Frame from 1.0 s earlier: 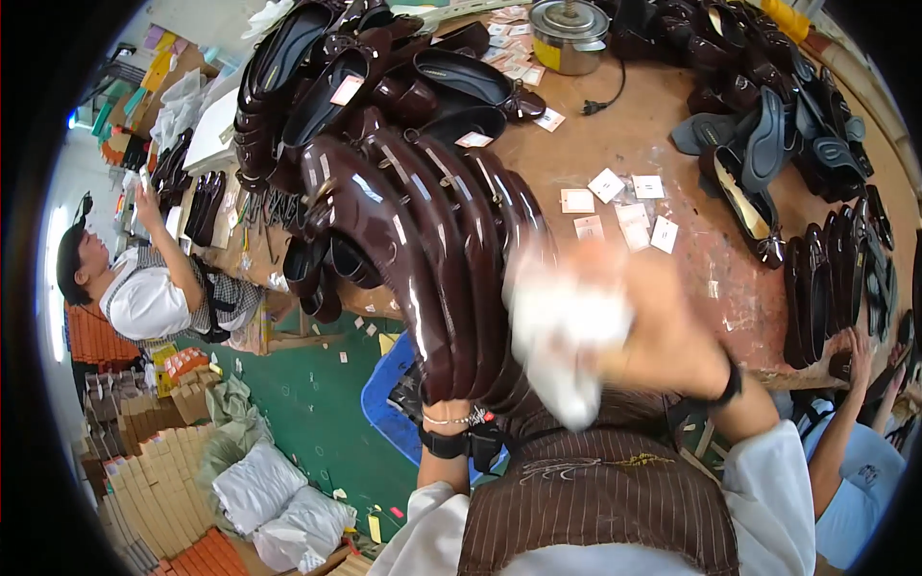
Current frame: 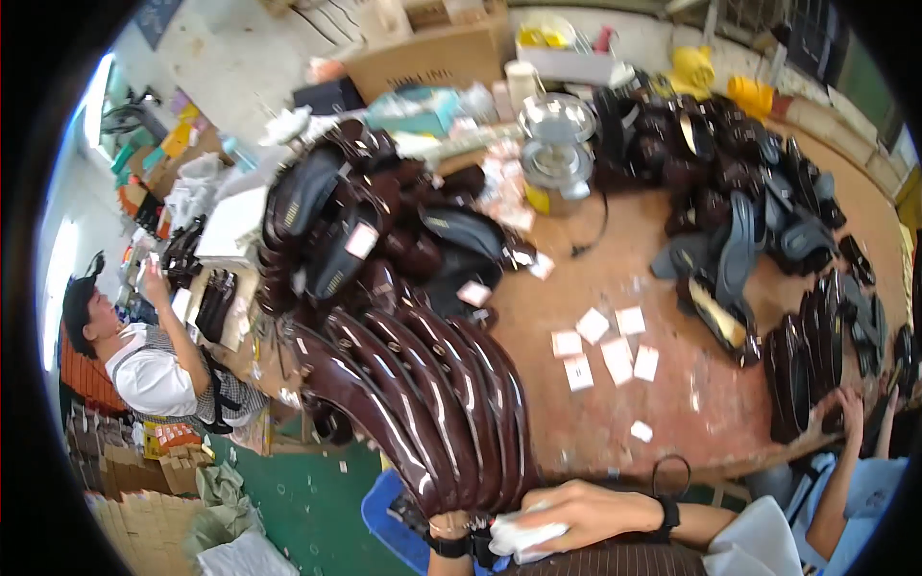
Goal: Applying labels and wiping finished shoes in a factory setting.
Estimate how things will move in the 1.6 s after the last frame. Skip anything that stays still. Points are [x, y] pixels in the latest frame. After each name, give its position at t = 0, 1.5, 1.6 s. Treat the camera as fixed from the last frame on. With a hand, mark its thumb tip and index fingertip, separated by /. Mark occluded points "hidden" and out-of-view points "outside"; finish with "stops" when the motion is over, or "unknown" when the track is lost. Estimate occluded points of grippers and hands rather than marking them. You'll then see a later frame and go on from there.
white wiping cloth: [524, 536] [619, 236] [619, 236]
left hand: [461, 464]/[471, 442] [441, 462]/[454, 450] [439, 460]/[451, 446]
right hand: [538, 535]/[515, 512] [688, 344]/[684, 321] [693, 347]/[690, 324]

